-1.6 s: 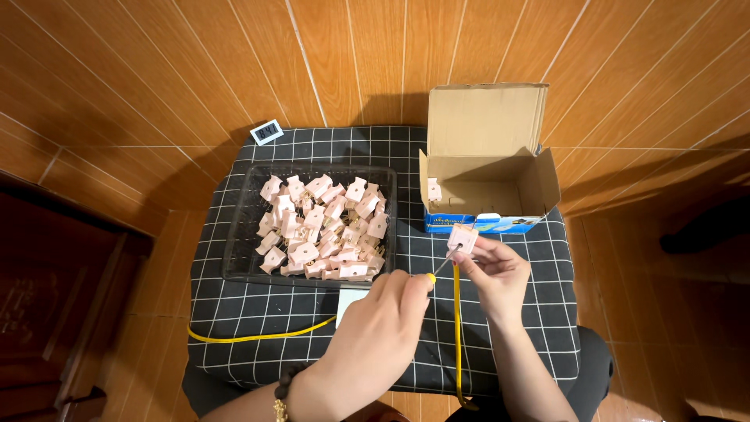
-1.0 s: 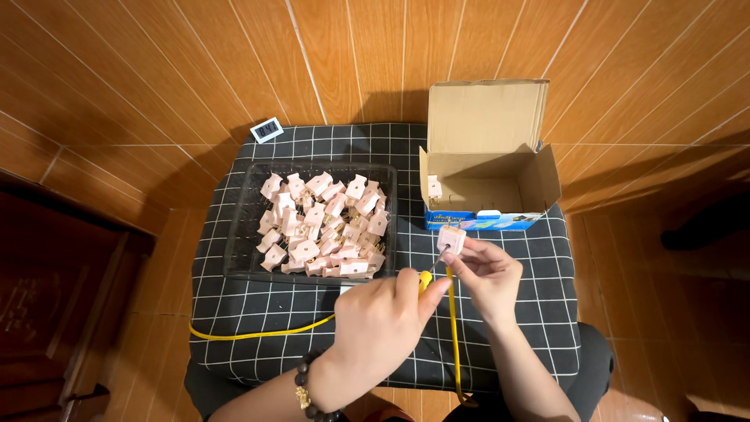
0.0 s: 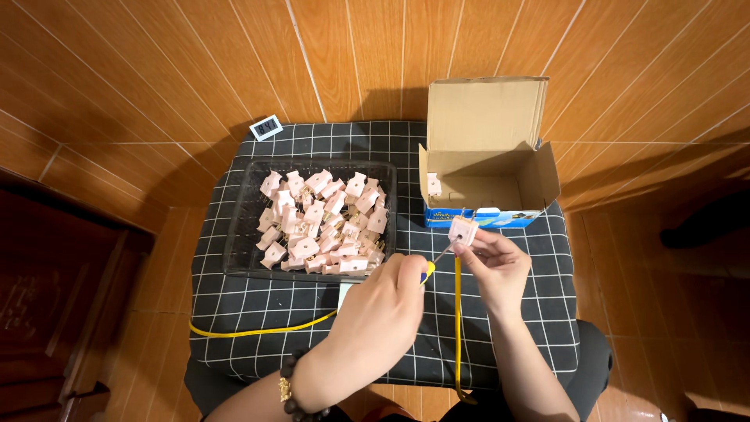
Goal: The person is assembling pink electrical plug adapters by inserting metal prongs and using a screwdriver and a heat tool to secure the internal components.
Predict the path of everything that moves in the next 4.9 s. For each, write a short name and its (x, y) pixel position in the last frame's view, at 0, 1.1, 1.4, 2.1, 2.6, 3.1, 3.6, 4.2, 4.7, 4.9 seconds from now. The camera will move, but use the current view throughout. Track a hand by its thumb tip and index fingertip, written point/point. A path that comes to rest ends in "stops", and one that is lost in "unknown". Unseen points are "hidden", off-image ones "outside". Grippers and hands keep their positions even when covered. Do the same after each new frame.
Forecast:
yellow-handled screwdriver: (428, 270) (435, 274) (425, 274) (427, 271) (425, 273) (424, 270) (418, 272) (427, 267) (425, 242) (425, 243)
pink plug body with prongs: (463, 232) (458, 234) (459, 236) (455, 236) (456, 236) (455, 237) (454, 237) (454, 236) (448, 234) (446, 237)
pink plug cover: (462, 231) (457, 233) (459, 234) (455, 235) (456, 235) (454, 236) (452, 236) (454, 235) (448, 232) (446, 236)
left hand: (416, 288)/(420, 271) (429, 286)/(423, 272) (442, 283)/(408, 269) (443, 276)/(407, 281) (444, 272)/(400, 289) (443, 269)/(401, 280) (439, 273)/(396, 281) (440, 275)/(413, 241) (427, 242)/(407, 242) (429, 240)/(410, 237)
right hand: (455, 249)/(466, 230) (453, 252)/(461, 233) (453, 253)/(461, 234) (450, 252)/(457, 235) (451, 253)/(457, 236) (450, 254)/(456, 235) (449, 254)/(455, 236) (450, 250)/(454, 234) (444, 246)/(451, 236) (442, 247)/(449, 238)

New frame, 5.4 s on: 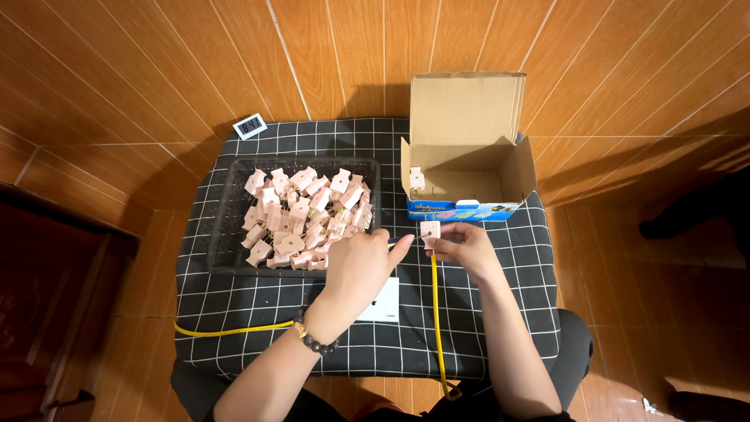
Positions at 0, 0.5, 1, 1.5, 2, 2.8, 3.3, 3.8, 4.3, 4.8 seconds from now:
yellow-handled screwdriver: (393, 244) (383, 243) (403, 248) (416, 280) (426, 295) stops
pink plug body with prongs: (430, 231) (443, 235) (450, 237) (454, 231) (435, 236) (441, 243) (444, 242) (439, 243) (433, 243) (429, 241)
pink plug cover: (430, 230) (442, 233) (449, 235) (453, 229) (435, 234) (438, 239) (430, 226) (413, 248) (412, 256) (412, 256)
left hand: (410, 237)/(379, 251) (401, 240)/(372, 256) (417, 255)/(392, 263) (417, 302)/(425, 286) (410, 308)/(418, 286) (437, 259)/(442, 236) (433, 245)/(432, 219) (411, 265)/(412, 258) (413, 249)/(412, 244) (425, 250)/(418, 244)
right hand: (426, 244)/(432, 233) (440, 247)/(444, 237) (450, 247)/(451, 239) (452, 240)/(452, 230) (432, 247)/(430, 236) (455, 237)/(430, 243) (461, 232)/(431, 247) (460, 233)/(431, 258) (451, 235)/(425, 227) (438, 242)/(421, 230)

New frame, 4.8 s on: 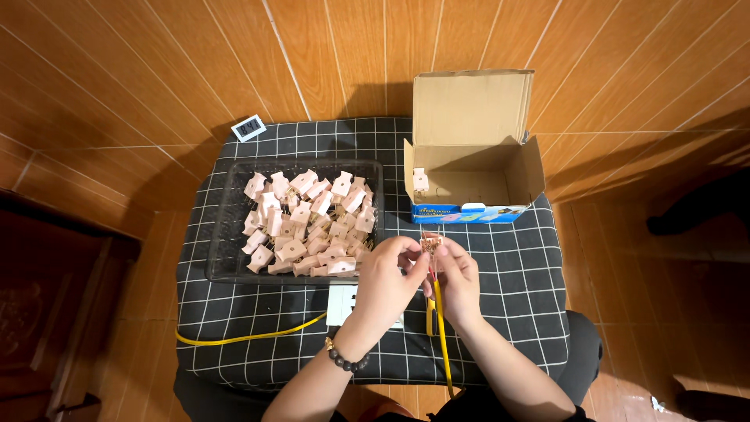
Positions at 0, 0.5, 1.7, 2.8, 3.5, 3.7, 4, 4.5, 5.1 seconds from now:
pink plug body with prongs: (431, 246) (433, 246) (435, 249) (434, 243) (433, 249) (436, 252) (446, 250) (453, 242) (452, 240)
yellow cable: (442, 331) (441, 328) (441, 326) (440, 326) (434, 329) (434, 329) (428, 332) (421, 336) (353, 333)
left hand: (427, 256)/(421, 250) (421, 257)/(420, 247) (421, 254)/(428, 245) (435, 291)/(418, 275) (429, 289)/(421, 277) (428, 289)/(422, 278) (429, 292)/(429, 284) (428, 293)/(431, 284) (279, 269)/(285, 256)
right hand: (441, 247)/(423, 235) (431, 251)/(424, 236) (427, 253)/(424, 238) (439, 245)/(424, 240) (446, 237)/(428, 237) (444, 237)/(424, 240) (449, 231)/(436, 231) (440, 240)/(444, 234) (443, 235)/(446, 231)

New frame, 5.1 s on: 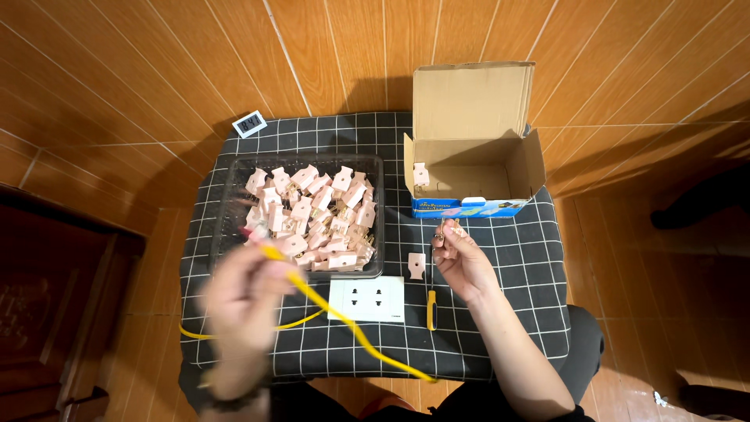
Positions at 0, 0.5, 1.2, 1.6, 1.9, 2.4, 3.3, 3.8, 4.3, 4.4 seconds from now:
pink plug body with prongs: (454, 234) (454, 233) (454, 232) (455, 233) (453, 235) (452, 235) (449, 236) (442, 241) (431, 257) (430, 259)
yellow cable: (349, 324) (320, 316) (395, 298) (402, 337) stops
white power socket: (367, 299) (367, 299) (367, 299) (367, 299) (366, 299) (346, 303) (361, 310) stops
left hand: (279, 263)/(285, 250) (238, 169)/(238, 160) (391, 199)/(387, 191) (395, 225)/(394, 220) (367, 326)/(379, 289) (333, 331)/(342, 288) (359, 335)/(356, 306) (427, 239)/(437, 225) (415, 240)/(421, 236) (418, 241)/(425, 237)
right hand: (444, 229)/(448, 225) (443, 228)/(447, 224) (444, 228)/(443, 222) (446, 227)/(444, 221) (444, 229)/(447, 226) (442, 231)/(445, 228) (438, 237)/(443, 231) (434, 245)/(431, 238) (441, 233)/(410, 239) (445, 230)/(407, 243)

